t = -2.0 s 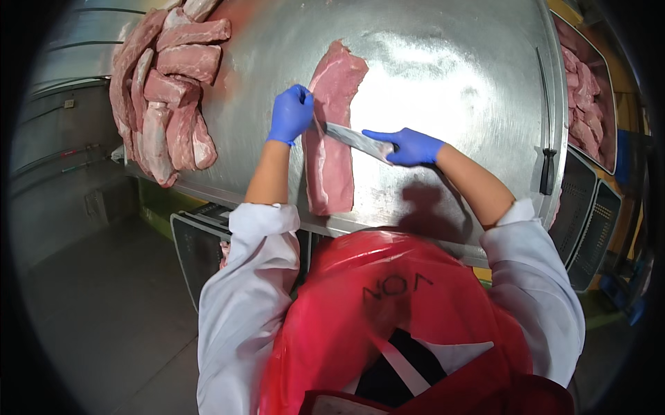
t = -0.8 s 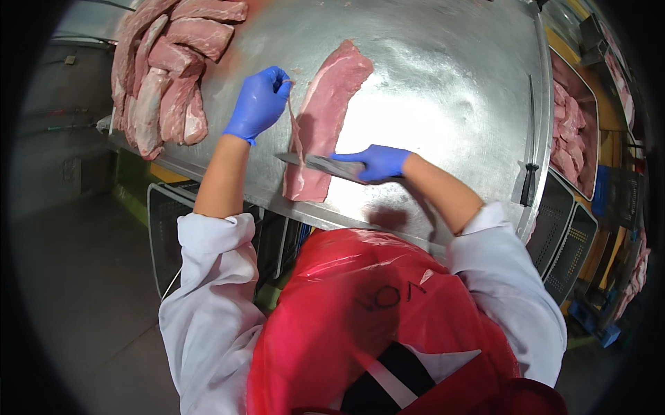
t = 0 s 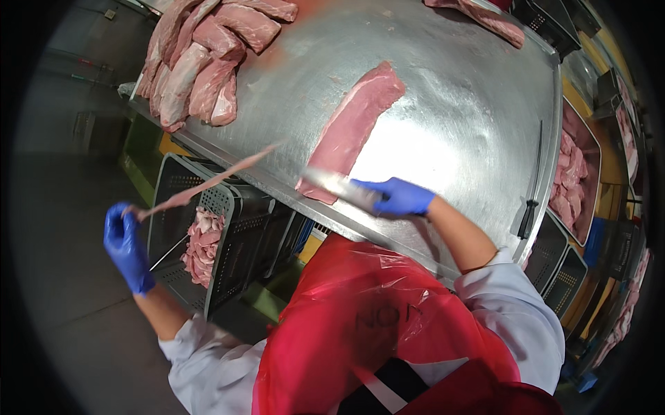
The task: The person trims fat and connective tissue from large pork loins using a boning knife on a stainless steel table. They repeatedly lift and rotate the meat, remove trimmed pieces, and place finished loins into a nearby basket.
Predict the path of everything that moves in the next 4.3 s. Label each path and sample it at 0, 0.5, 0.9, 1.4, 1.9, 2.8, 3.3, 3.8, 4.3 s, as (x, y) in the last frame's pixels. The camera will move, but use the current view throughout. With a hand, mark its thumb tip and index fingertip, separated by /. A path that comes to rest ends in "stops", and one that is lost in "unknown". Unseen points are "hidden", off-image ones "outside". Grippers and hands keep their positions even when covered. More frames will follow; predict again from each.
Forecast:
black-handled knife: (359, 196) (389, 97) (404, 142) (407, 110) (379, 136) (352, 113) (366, 159) (338, 144) (347, 190)
pale fat strip: hidden hidden hidden hidden hidden (332, 118) (325, 127) (318, 126) (293, 144)
left hand: (129, 209)/(132, 210) (187, 206)/(177, 192) (335, 157)/(331, 147) (355, 99)/(349, 104) (352, 95)/(349, 101) (325, 115)/(323, 116) (319, 110)/(316, 109) (322, 106)/(317, 110) (286, 113)/(287, 129)
right hand: (377, 204)/(356, 179) (388, 102)/(380, 80) (402, 148)/(400, 123) (402, 123)/(414, 95) (373, 132)/(371, 110) (352, 114)/(351, 92) (366, 158)/(352, 136) (340, 146)/(332, 127) (350, 193)/(336, 171)

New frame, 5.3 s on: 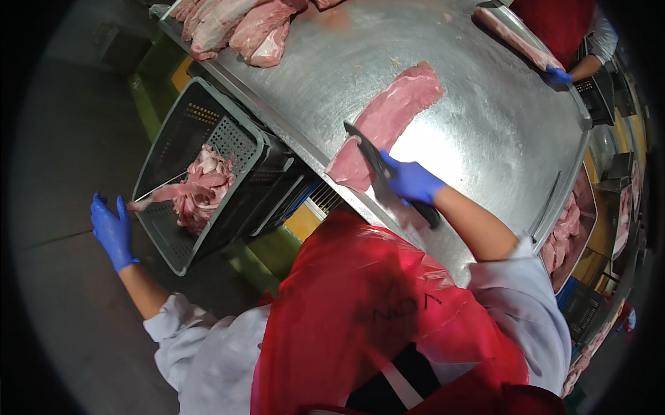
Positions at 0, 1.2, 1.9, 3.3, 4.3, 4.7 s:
black-handled knife: (387, 173) (373, 185) (419, 175) (436, 138) (445, 147) (406, 100)
small meat trimming: hidden (347, 151) (172, 186) hidden hidden hidden
left hand: (108, 197)/(98, 193) (346, 131)/(346, 133) (160, 187)/(161, 185) (411, 89)/(407, 92) (403, 93)/(390, 99) (398, 88)/(394, 88)
right hand: (390, 181)/(385, 152) (371, 182)/(363, 154) (427, 193)/(419, 159) (435, 136)/(435, 117) (443, 160)/(454, 136) (404, 108)/(417, 90)

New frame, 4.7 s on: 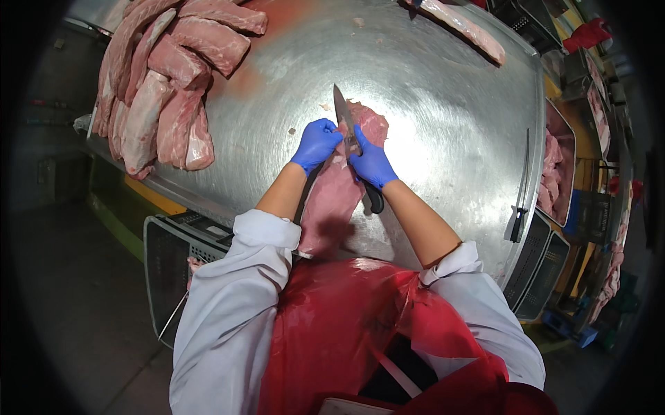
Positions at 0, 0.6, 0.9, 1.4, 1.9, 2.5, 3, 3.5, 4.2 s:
black-handled knife: (353, 147) (368, 224) (359, 253) (365, 201) (372, 142) (401, 152) (379, 213) (436, 227) (480, 248)
lean pink pork loin: (339, 182) (337, 193) (337, 193) (337, 193) (346, 176) (369, 173) (383, 156) (383, 156) (589, 184)
cut half of pork loin: hidden hidden hidden hidden hidden hidden (316, 191) (580, 157) hidden
pink meat trimming: (341, 135) (339, 143) (319, 171) (175, 331) hidden hidden hidden hidden hidden
left hand: (340, 135)/(336, 137) (340, 131)/(341, 130) (311, 141)/(314, 125) (177, 358)/(175, 359) (328, 142)/(332, 144) (369, 204)/(355, 172) (321, 187)/(299, 173) (517, 149)/(499, 101) (559, 151)/(557, 123)
right hand: (355, 158)/(360, 129) (370, 232)/(363, 201) (367, 255)/(351, 225) (375, 212)/(356, 185) (378, 153)/(375, 124) (403, 166)/(408, 136) (394, 234)/(380, 206) (436, 243)/(440, 219) (478, 266)/(489, 244)

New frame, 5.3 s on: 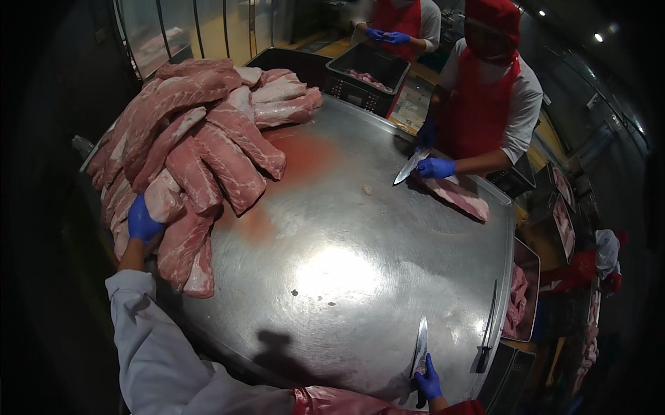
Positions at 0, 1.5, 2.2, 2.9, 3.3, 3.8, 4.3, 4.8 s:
black-handled knife: (420, 363) (444, 402) (462, 394) (445, 341) (441, 304) (430, 337) (421, 350) (412, 363)
pork loin with white fat cap: (160, 202) (385, 349) (419, 305) (414, 320) stops
left hand: (167, 210)/(152, 195) (373, 386)/(387, 386) (412, 311)/(408, 285) (422, 314)/(413, 281) (422, 314)/(431, 285) (422, 314)/(432, 284) (417, 323)/(422, 296) (407, 346)/(418, 327)
right hand: (417, 374)/(430, 355) outside/(452, 403) (451, 407)/(468, 394) (441, 351)/(450, 334) (438, 309)/(453, 291) (431, 335)/(441, 315) (421, 354)/(434, 332) (411, 368)/(423, 347)

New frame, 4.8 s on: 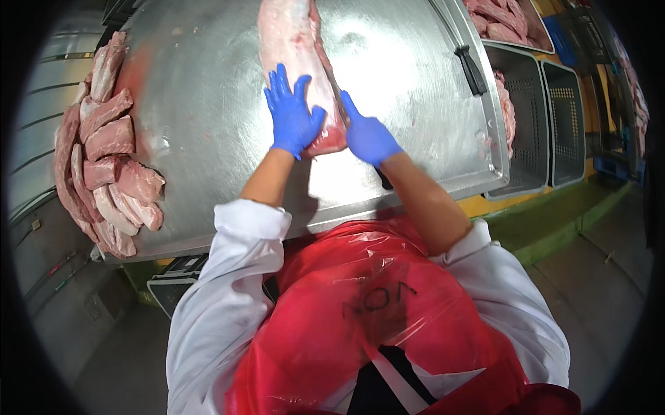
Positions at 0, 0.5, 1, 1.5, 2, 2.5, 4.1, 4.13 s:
black-handled knife: (351, 122) (394, 217) (448, 166) (407, 102) (266, 61) (294, 100) (374, 130) (375, 127)
pork loin with white fat cap: (298, 71) (302, 66) (268, 89) (261, 106) (257, 110) stops
thick reddish meat strip: hidden hidden hidden hidden (219, 51) (199, 73) hidden hidden
left hand: (319, 106)/(308, 75) (330, 78)/(293, 50) (252, 98)/(258, 95) (234, 40)/(236, 48) (220, 46)/(217, 46) (183, 58)/(182, 51) (222, 214)/(184, 218) (240, 191)/(197, 191)
right hand: (355, 131)/(351, 93) (403, 239)/(402, 203) (455, 191)/(459, 149) (416, 121)/(411, 81) (251, 61)/(237, 42) (292, 97)/(266, 83) (385, 147)/(367, 102) (387, 146)/(369, 100)

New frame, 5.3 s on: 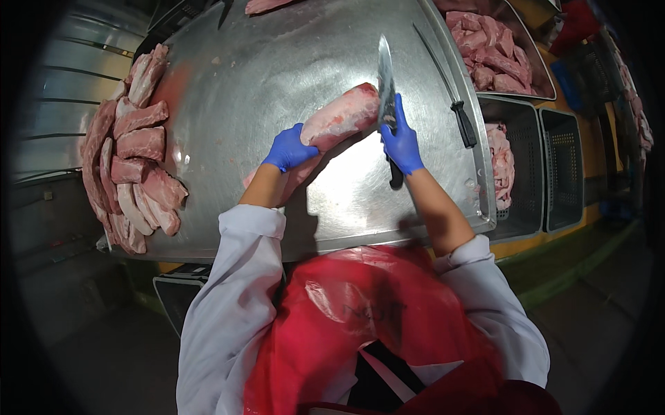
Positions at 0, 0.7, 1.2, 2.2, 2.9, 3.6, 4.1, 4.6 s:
black-handled knife: (389, 114) (369, 161) (423, 201) (337, 119) (333, 172) (312, 193) (293, 212) (289, 223)
long strip of meat and fat: hidden hidden hidden (324, 99) (301, 103) (264, 123) (205, 180) (161, 185)
left hand: (318, 149)/(306, 131) (320, 147)/(314, 133) (329, 138)/(315, 121) (326, 99)/(326, 104) (293, 86)/(295, 86) (237, 103)/(244, 96) (168, 144)/(179, 149) (104, 166)/(102, 162)
right hand: (385, 127)/(400, 97) (367, 170)/(377, 136) (423, 219)/(432, 185) (350, 137)/(338, 111) (338, 179)/(328, 151) (313, 198)/(299, 171) (301, 219)/(287, 192) (289, 231)/(275, 197)

